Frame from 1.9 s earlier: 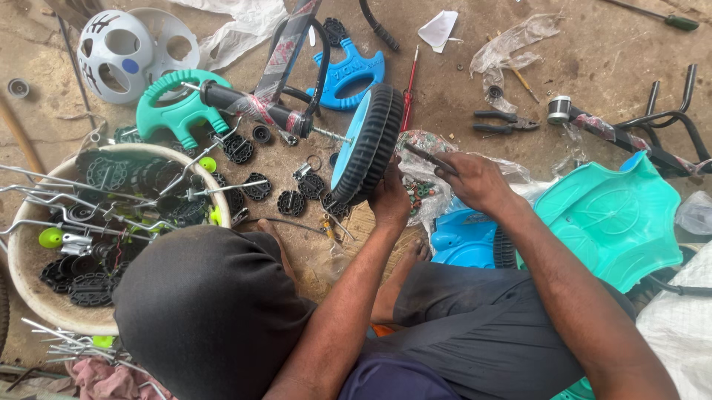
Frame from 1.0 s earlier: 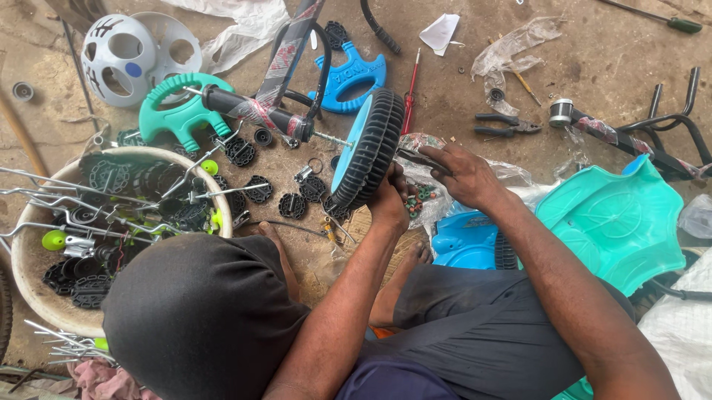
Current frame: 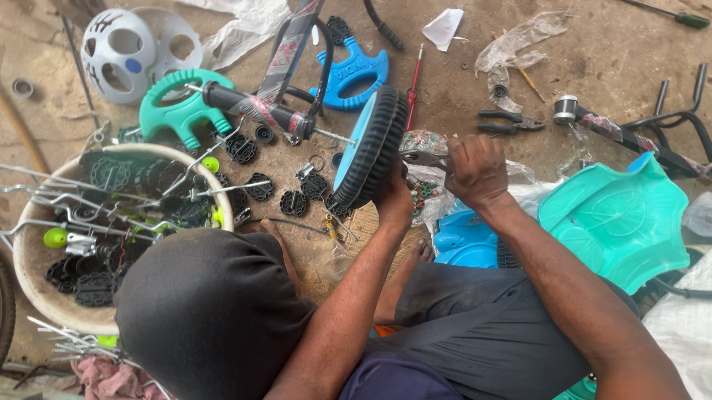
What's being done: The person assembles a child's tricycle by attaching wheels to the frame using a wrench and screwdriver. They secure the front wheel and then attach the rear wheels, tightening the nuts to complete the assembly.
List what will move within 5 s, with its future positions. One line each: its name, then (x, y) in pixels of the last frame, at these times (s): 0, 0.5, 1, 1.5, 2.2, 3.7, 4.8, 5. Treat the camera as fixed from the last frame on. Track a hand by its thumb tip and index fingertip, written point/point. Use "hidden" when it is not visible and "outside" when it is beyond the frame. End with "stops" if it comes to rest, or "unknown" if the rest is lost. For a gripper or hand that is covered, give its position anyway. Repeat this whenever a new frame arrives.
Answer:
black metal tricycle frame: (285, 58) (285, 58) (301, 54) (309, 48) (320, 71) hidden outside outside
blue wheel with black tire: (369, 147) (369, 151) (380, 155) (392, 151) (425, 146) (407, 91) stops
metal pliers: (427, 159) (450, 151) (475, 143) stops
blue plastic backrest: (352, 76) (352, 76) (352, 76) (352, 76) (352, 76) hidden (545, 123) (533, 127)
left hand: (400, 172)/(398, 147) (364, 216)/(361, 211) (189, 79)/(212, 91) (206, 85)/(217, 84) (245, 94)/(248, 88) unknown
right hand: (454, 153)/(452, 143) (439, 156)/(442, 149) (407, 160)/(410, 155) (387, 160)/(392, 153) (464, 84)/(428, 98) (415, 128)/(411, 127) (464, 102)/(478, 90) (407, 128)/(424, 116)

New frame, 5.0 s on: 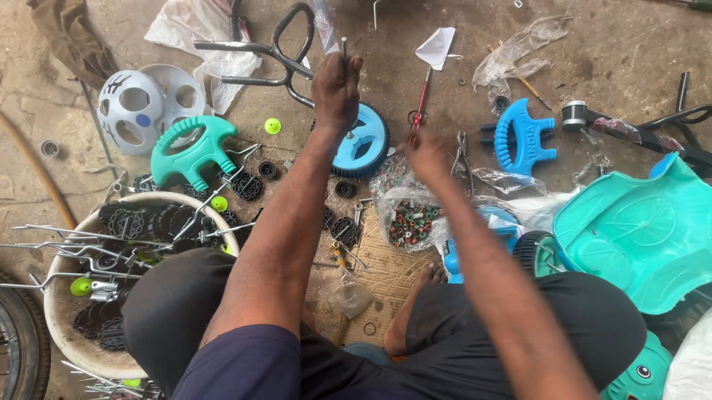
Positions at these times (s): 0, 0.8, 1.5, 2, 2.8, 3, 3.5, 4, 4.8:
black metal tricycle frame: (306, 39) (281, 61) (275, 77) (278, 84) (273, 88) (273, 90) (271, 86) (265, 70) (271, 74)
left hand: (359, 58)/(347, 72) (351, 92)/(349, 84) (346, 79)/(340, 77) (354, 78)/(341, 81) (348, 81)/(340, 85) (340, 83)/(341, 82) (333, 77)/(338, 74) (296, 71)/(328, 75) (317, 70)/(333, 74)
right hand: (395, 150)/(411, 137) (349, 193)/(357, 166) (420, 191)/(419, 185) (410, 228)/(415, 217) (436, 203)/(440, 204) (437, 203)/(440, 204) (424, 218)/(423, 205) (315, 53)/(321, 46) (401, 165)/(402, 158)

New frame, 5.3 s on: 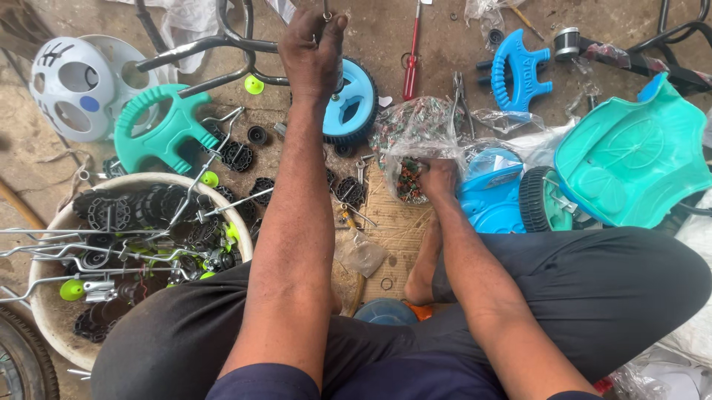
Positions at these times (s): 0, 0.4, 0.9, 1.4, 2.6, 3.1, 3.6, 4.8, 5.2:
black metal tricycle frame: (247, 28) (250, 14) (244, 3) (251, 7) outside stops
teal plastic tricycle seat: (630, 153) (630, 153) (630, 153) (630, 153) (630, 153) (630, 153) (635, 158) outside outside
left hand: (341, 17)/(336, 22) (341, 15)/(332, 17) (340, 19)/(335, 18) (337, 24)/(324, 7) unknown
right hand: (425, 168)/(422, 159) (415, 161)/(410, 147) outside (335, 25)/outside outside outside (624, 198)/(610, 199) (442, 211)/(442, 208) (463, 213)/(470, 205)

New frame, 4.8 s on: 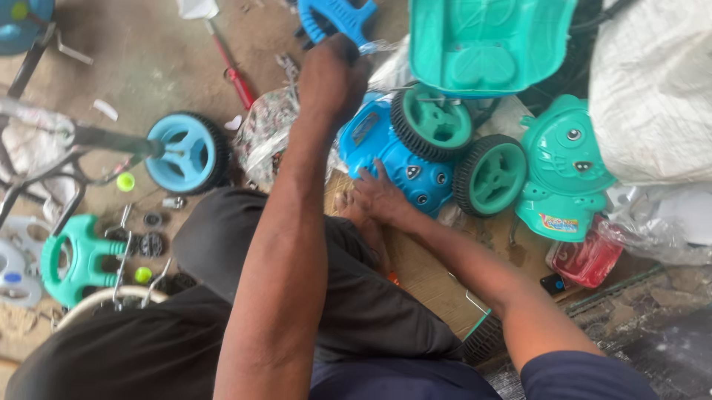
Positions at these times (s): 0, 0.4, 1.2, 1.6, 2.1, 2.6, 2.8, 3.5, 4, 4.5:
blue wheel with black tire: hidden hidden (359, 148) (386, 141) (436, 110) (433, 50) (406, 44) outside outside (21, 89)
blue plastic animal-face cover: (398, 156) (401, 156) (377, 83) stops
left hand: (364, 59)/(353, 59) (373, 85)/(361, 79) (367, 84)/(355, 78) (375, 75)/(366, 63) (389, 97)/(374, 77) (406, 69)/(411, 78) (387, 44)/(411, 53) outside outside outside
right hand: (356, 200)/(357, 196) (371, 192)/(376, 181) (363, 170)/(364, 162) (384, 162)/(390, 125) (383, 99)/(398, 55) (311, 107)/(306, 59) (265, 118)/(259, 72) (212, 21)/outside (172, 97)/(168, 76) (138, 34)/(140, 36)

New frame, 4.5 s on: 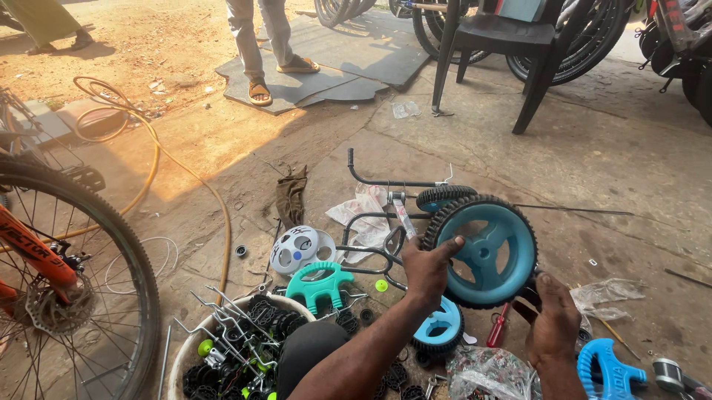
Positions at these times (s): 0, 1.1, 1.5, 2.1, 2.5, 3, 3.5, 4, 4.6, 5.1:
blue wheel with black tire: (483, 251) (511, 264) (511, 270) (492, 279) (490, 282) (492, 282) (490, 282) (493, 273) (499, 264) (514, 283)
left hand: (460, 242)/(448, 238) (477, 270)/(474, 233) unknown
right hand: (547, 281)/(537, 276) (577, 271)/(593, 256) (541, 274)/(545, 269) (525, 278)/(531, 265) (520, 279)/(531, 262) (520, 281)/(531, 264) (519, 279)/(530, 263) (518, 271)/(529, 256) (538, 323)/(537, 321) outside

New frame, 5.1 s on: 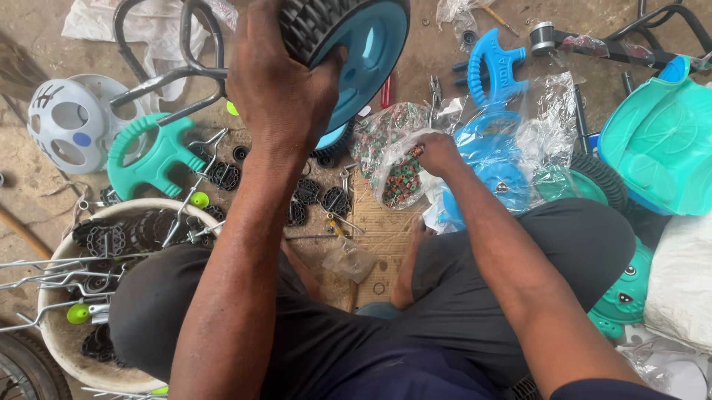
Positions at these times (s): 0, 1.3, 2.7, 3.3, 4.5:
blue wheel with black tire: (350, 50) outside (65, 15) (125, 51) (140, 45)
left hand: (334, 47)/(286, 0) outside (8, 71)/(35, 79) (74, 96)/(85, 96) (95, 78)/(114, 97)
right hand: (423, 157)/(416, 150) (402, 185)/(396, 177) (266, 2)/(259, 21) (253, 100)/(273, 106) (274, 81)/(282, 85)

